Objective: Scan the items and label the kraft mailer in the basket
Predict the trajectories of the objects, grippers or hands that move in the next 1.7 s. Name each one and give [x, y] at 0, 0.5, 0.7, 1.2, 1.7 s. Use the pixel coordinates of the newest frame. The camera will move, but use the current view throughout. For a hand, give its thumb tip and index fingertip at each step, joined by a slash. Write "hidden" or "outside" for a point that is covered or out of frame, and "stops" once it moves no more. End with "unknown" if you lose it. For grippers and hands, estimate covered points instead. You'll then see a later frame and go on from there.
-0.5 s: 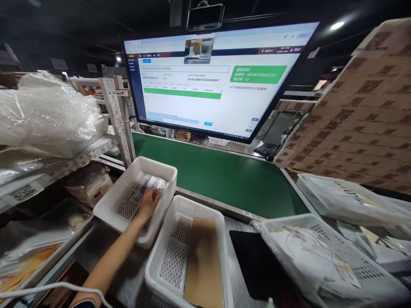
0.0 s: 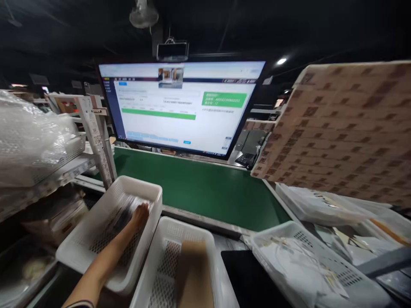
gray barcode scanner: hidden [254, 289] [223, 275] [244, 306] [203, 281]
white shipping label: hidden [167, 212] [175, 242] outside outside

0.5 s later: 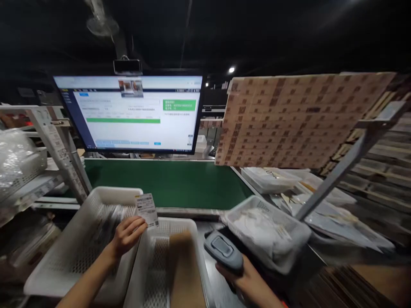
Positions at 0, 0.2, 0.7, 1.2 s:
gray barcode scanner: [223, 251] [196, 245] [216, 266] [184, 257]
white shipping label: [147, 210] [157, 234] [187, 287] [187, 287]
left hand: [139, 225]/[145, 225] [151, 257]/[157, 256] [122, 230]/[124, 225] [115, 227]/[115, 227]
right hand: [216, 269]/[221, 255] [190, 265]/[187, 241] [212, 286]/[209, 268] [185, 278]/[184, 262]

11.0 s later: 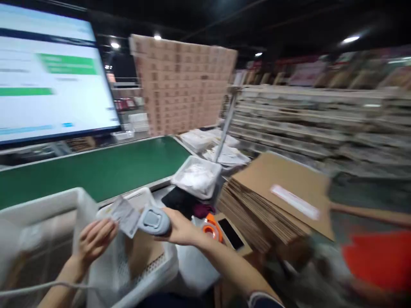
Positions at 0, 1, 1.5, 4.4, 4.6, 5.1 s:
gray barcode scanner: [154, 222] [169, 232] [120, 252] hidden [199, 293] [167, 258]
white shipping label: [126, 216] [136, 221] stops
slim yellow packaged item: hidden [20, 247] [66, 211] hidden hidden hidden
left hand: [114, 226]/[122, 228] [15, 266]/[12, 278] [74, 219]/[63, 235] unknown
right hand: [150, 244]/[150, 222] [166, 247]/[169, 239] [135, 257]/[118, 249] unknown

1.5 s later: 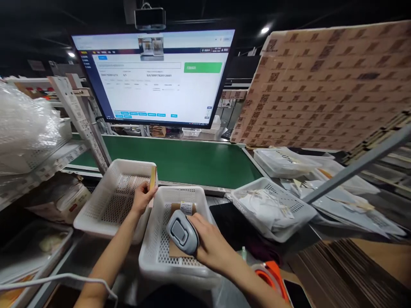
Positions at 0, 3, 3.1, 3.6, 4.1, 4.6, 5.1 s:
gray barcode scanner: [182, 233] hidden outside [226, 274] [121, 185] outside outside
bubble wrap: [27, 124] hidden hidden hidden outside outside outside

